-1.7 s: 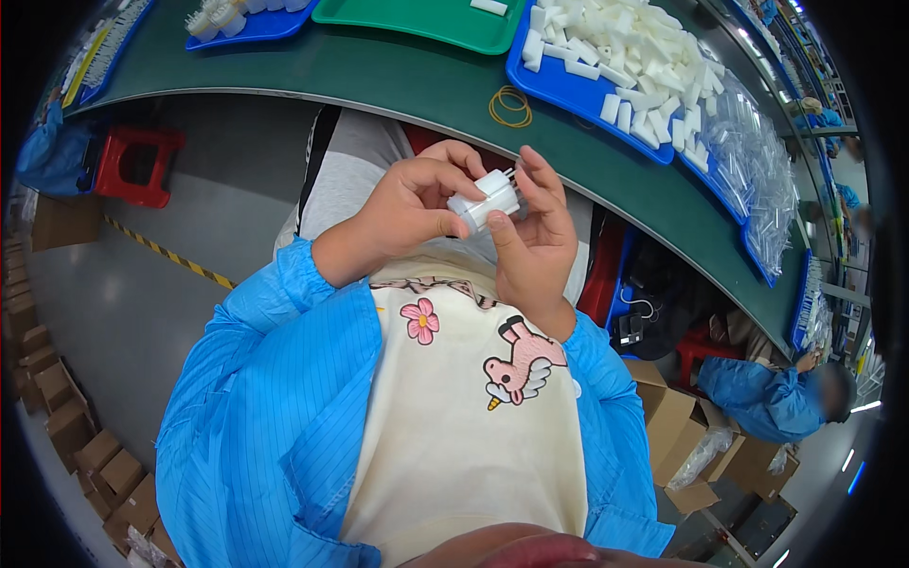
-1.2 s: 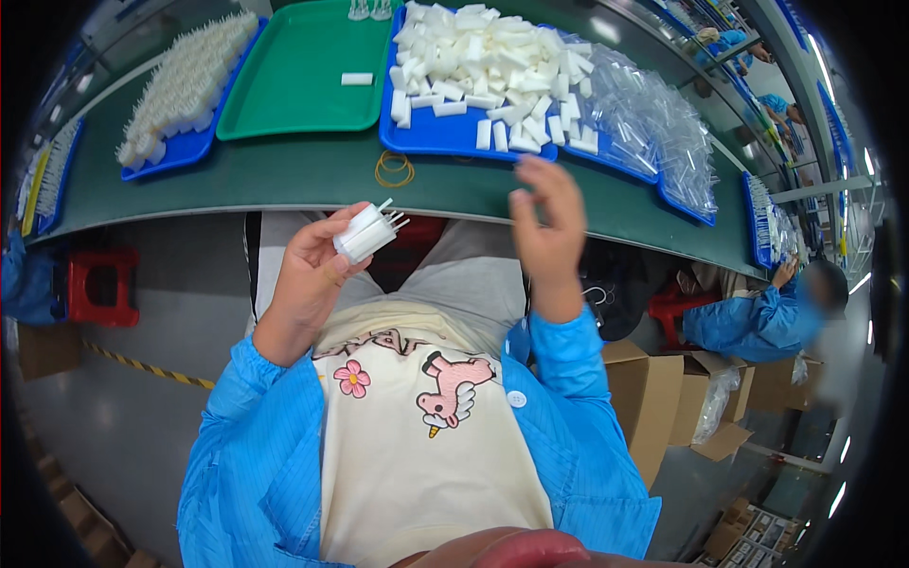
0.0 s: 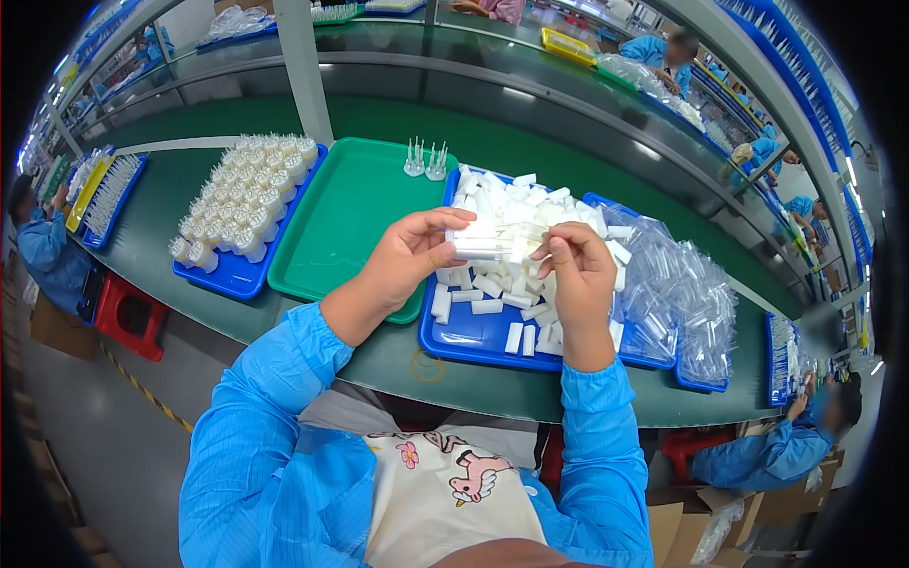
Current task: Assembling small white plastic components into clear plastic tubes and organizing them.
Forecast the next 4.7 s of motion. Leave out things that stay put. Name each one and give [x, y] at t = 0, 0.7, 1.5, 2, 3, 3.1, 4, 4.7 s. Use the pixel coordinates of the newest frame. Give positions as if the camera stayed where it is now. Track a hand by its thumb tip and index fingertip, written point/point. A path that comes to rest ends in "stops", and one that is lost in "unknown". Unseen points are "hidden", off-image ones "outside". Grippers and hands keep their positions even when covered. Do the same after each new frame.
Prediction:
pronged holder with white inserts: [477, 243] [466, 230] [474, 244] [475, 249] [454, 260] [453, 259] [475, 251] [485, 267]
clear plastic tube: [537, 246] [529, 229] [516, 239] [511, 243] [490, 263] [489, 263] [497, 249] hidden
left hand: [456, 247]/[464, 223] [446, 233]/[454, 211] [457, 254]/[468, 227] [455, 262]/[475, 237] [465, 268]/[452, 252] [467, 268]/[459, 253] [452, 256]/[464, 233] [464, 291]/[467, 262]
right hand: [553, 241]/[549, 232] [548, 240]/[546, 217] [530, 252]/[531, 230] [530, 249]/[528, 231] [508, 273]/[510, 256] [506, 274]/[507, 255] [517, 260]/[516, 241] [482, 285]/[512, 256]

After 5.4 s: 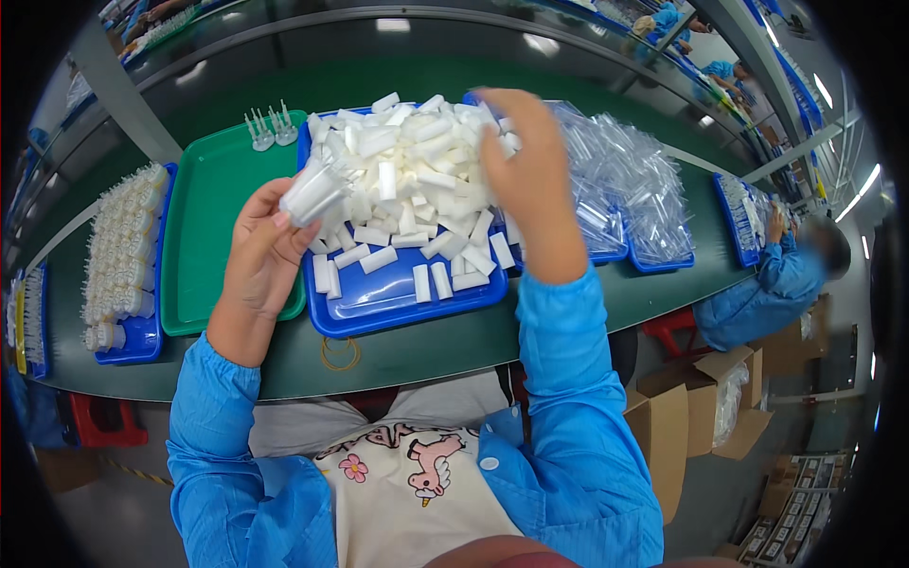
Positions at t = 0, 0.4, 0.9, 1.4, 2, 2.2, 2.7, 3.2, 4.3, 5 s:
pronged holder with white inserts: [313, 195] [315, 196] [335, 192] [347, 204] [348, 205] [349, 209] [344, 211] [334, 235] [352, 220] [310, 190]
clear plastic tube: hidden hidden [487, 118] [414, 169] [397, 182] [397, 184] [391, 194] [373, 225] [374, 200] hidden
left hand: [284, 212]/[290, 183] [279, 200]/[296, 172] [312, 202]/[322, 171] [327, 227]/[330, 189] [335, 230]/[341, 185] [336, 236]/[345, 191] [333, 234]/[344, 198] [342, 236]/[334, 225] [333, 248]/[335, 206] [271, 192]/[291, 168]
right hand: [488, 132]/[488, 97] [575, 151]/[583, 133] [493, 127]/[507, 95] [427, 177]/[430, 151] [409, 199]/[419, 173] [409, 199]/[417, 170] [408, 207]/[414, 179] [391, 239]/[394, 212] [383, 222]/[387, 183] [545, 123]/[553, 96]

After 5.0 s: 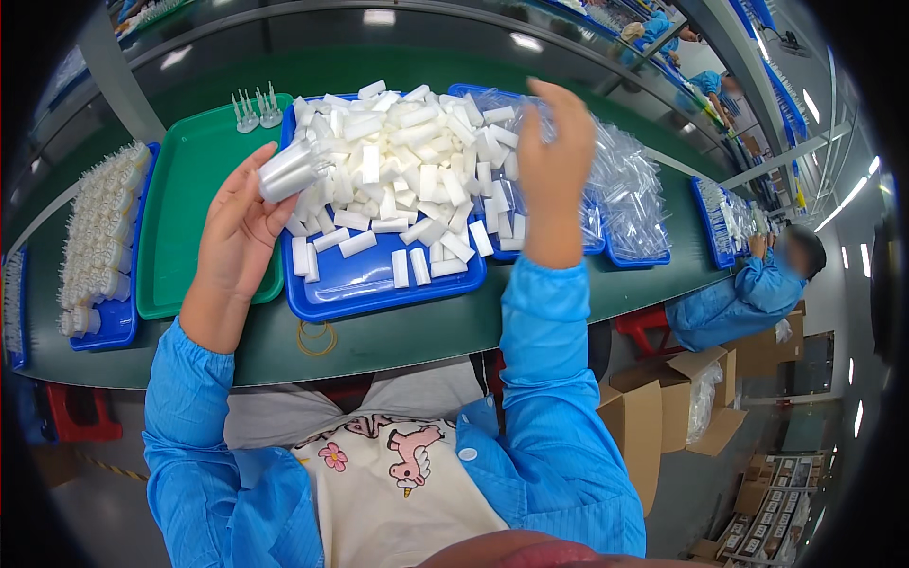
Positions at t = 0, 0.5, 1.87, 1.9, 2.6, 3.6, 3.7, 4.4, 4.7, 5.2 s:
pronged holder with white inserts: [290, 172] [289, 188] [326, 188] [326, 189] [328, 203] [332, 209] [335, 211] [328, 215] [329, 203] [329, 213]
clear plastic tube: hidden hidden [422, 150] [417, 153] [387, 178] [381, 190] [382, 190] [383, 194] [368, 185] [358, 191]
left hand: [251, 173]/[272, 149] [244, 172]/[284, 153] [296, 192]/[309, 166] [299, 194]/[312, 168] [309, 216]/[315, 189] [318, 220]/[331, 189] [322, 230]/[338, 196] [320, 232]/[332, 197] [319, 227]/[329, 189] [316, 233]/[324, 199]
right hand: [527, 114]/[536, 88] [584, 159]/[594, 141] [435, 163]/[435, 134] [430, 169]/[430, 138] [410, 186]/[406, 155] [403, 199]/[399, 171] [402, 199]/[400, 172] [402, 202]/[400, 177] [387, 192]/[384, 168] [375, 196]/[377, 171]

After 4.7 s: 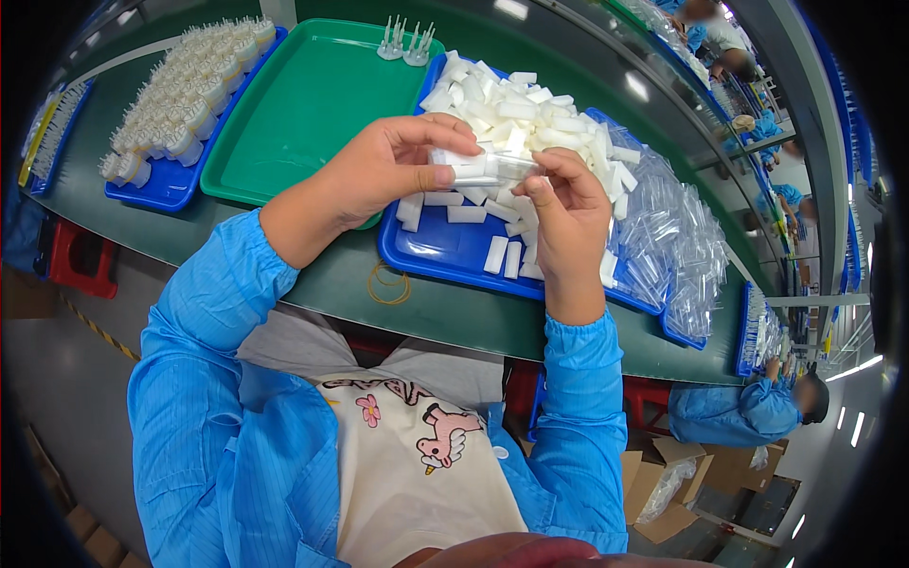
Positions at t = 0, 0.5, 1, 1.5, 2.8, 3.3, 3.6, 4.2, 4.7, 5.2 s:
pronged holder with white inserts: [469, 166] [468, 175] [467, 175] [445, 110] [464, 140] [472, 148] [471, 149] [464, 160] [482, 169] [470, 163]
clear plastic tube: hidden hidden hidden hidden [570, 158] [533, 159] [523, 160] [498, 170] [506, 165] hidden
left hand: [452, 184]/[477, 154] [453, 189]/[473, 160] [450, 193]/[468, 162] [419, 112]/[427, 84] [443, 134]/[459, 117] [450, 140]/[467, 123] [448, 140]/[465, 123] [452, 157]/[474, 153] [465, 170]/[485, 153] [453, 180]/[467, 148]
right hand: [527, 183]/[533, 160] [514, 181]/[526, 159] [469, 187]/[506, 154] [636, 220]/[647, 207] [595, 164]/[600, 144] [555, 172]/[559, 150] [537, 178]/[543, 158] [535, 178]/[538, 158] [525, 172]/[535, 154] [470, 175]/[504, 159]

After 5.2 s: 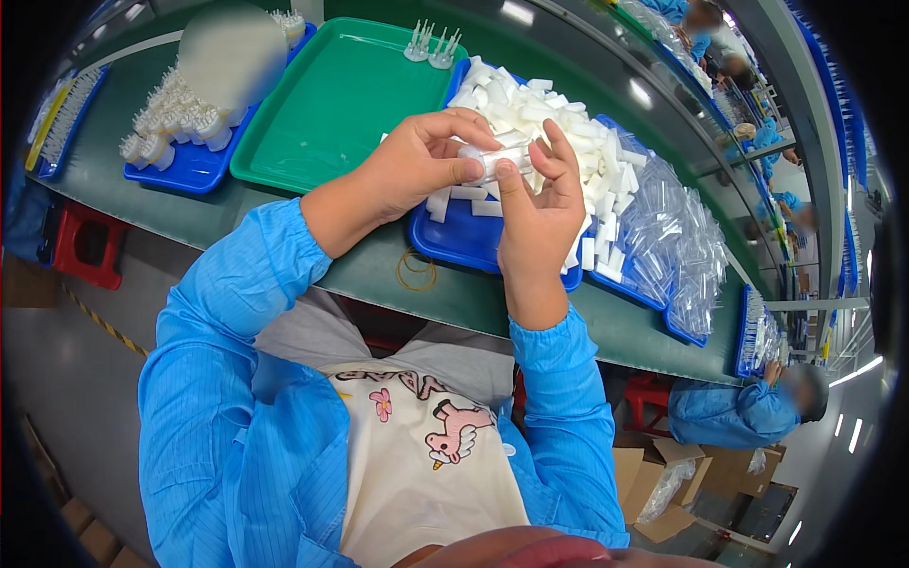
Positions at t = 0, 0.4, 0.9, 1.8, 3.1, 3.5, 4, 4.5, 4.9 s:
pronged holder with white inserts: [496, 159] [491, 162] [305, 210] [302, 306] [395, 403] [387, 416] [367, 383] [372, 378] [340, 352]
yellow rubber band: [416, 271] [416, 271] [416, 271] [416, 271] [436, 342] [427, 389] [385, 393] [408, 376] hidden
left hand: [479, 174]/[494, 145] [478, 171]/[486, 152] [316, 214]/[334, 160] [326, 305]/[336, 263] [414, 419]/[433, 354] [398, 430]/[424, 394] [398, 407]/[408, 373] [392, 372]/[393, 319] [369, 347]/[355, 296]
right hand: [495, 170]/[527, 157] [504, 170]/[525, 147] [472, 250]/[467, 239] [434, 257]/[437, 257] [451, 341]/[448, 340] [500, 346]/[500, 361] [447, 415]/[429, 421] [395, 401]/[387, 343] [430, 367]/[437, 358]

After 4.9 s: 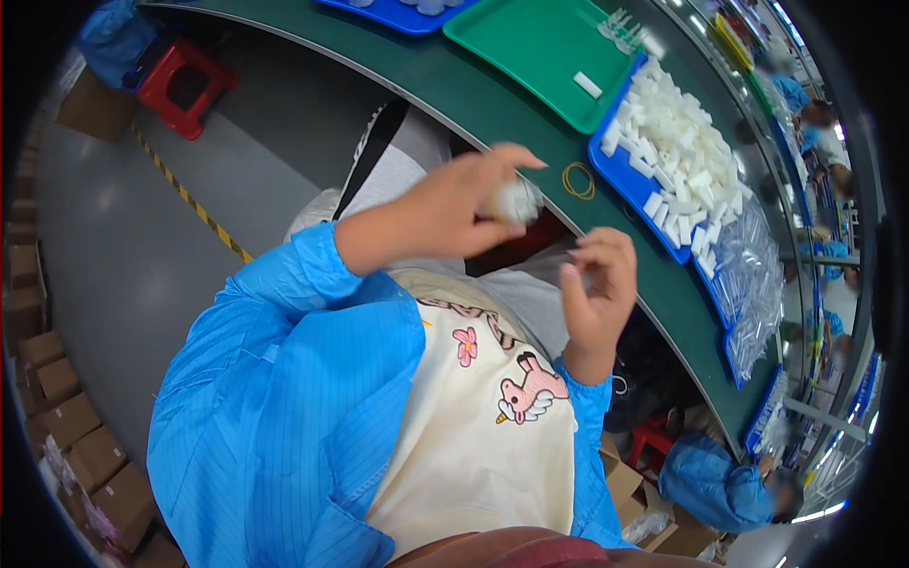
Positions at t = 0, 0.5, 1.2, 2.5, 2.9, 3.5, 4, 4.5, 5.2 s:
pronged holder with white inserts: [511, 202] outside outside outside stops
clear pronged holder: [611, 26] [611, 26] [611, 26] [574, 10] [620, 26] [642, 92] [643, 122] [641, 71] [647, 86]
small white insert: hidden hidden hidden hidden [700, 116] [692, 127] [659, 122] [648, 74] [654, 87]
left hand: [514, 226]/[537, 165] outside outside [564, 6]/[566, 4] [616, 13]/[619, 20] [634, 84]/[644, 70] [642, 119]/[653, 106] [634, 60]/[640, 61] [639, 73]/[645, 64]
right hand: [564, 266]/[579, 255] [624, 260]/[625, 264] [628, 262]/[630, 265] [651, 127]/[652, 117] [690, 141]/[695, 125] [694, 143]/[700, 131] [661, 140]/[666, 124] [677, 153]/[694, 139] [695, 148]/[699, 142]

